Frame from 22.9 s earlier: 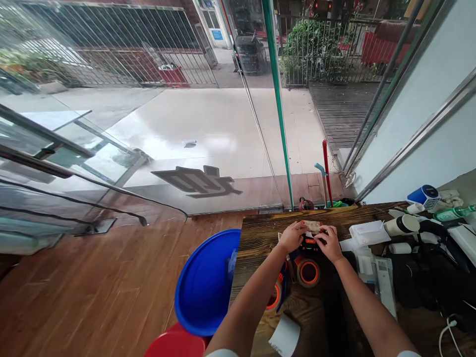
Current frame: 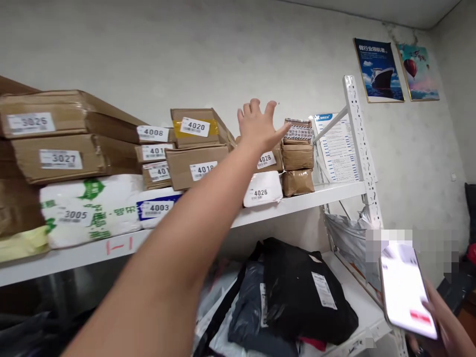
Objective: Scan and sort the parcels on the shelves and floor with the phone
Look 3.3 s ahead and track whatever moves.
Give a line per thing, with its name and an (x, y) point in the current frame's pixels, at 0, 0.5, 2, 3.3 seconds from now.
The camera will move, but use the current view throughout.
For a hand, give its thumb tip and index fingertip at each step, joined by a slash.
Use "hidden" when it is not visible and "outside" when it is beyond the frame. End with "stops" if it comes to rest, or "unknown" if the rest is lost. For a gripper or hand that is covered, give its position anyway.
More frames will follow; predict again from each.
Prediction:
smartphone: (405, 288) (330, 188) (299, 195) (299, 195)
left hand: (290, 123)/(274, 104) (179, 150)/(172, 120) (215, 189)/(209, 165) (212, 189)/(203, 148)
right hand: (407, 288)/(399, 263) (331, 175)/(332, 183) (246, 202)/(264, 173) (247, 176)/(274, 159)

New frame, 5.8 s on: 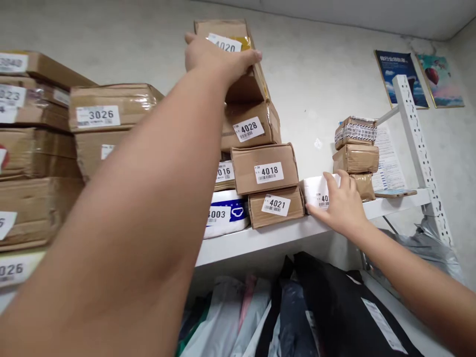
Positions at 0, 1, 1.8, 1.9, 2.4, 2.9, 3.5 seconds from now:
yellow-taped cardboard box 4020: (227, 52) (320, 148) (319, 145) (324, 110) (256, 63) (248, 74) (250, 74)
brown cardboard parcel 4028: (250, 127) (250, 127) (264, 126) stops
left hand: (261, 71)/(200, 43) (293, 112)/(265, 91) (263, 105)/(250, 97) (258, 106)/(248, 100) (258, 121)/(242, 101) (256, 124)/(238, 101) (256, 114)/(231, 90)
right hand: (310, 204)/(325, 175) (326, 144)/(327, 139) (310, 152)/(338, 117) (318, 125)/(354, 79) (235, 65)/(270, 37) (249, 94)/(280, 69) (326, 212)/(311, 180)

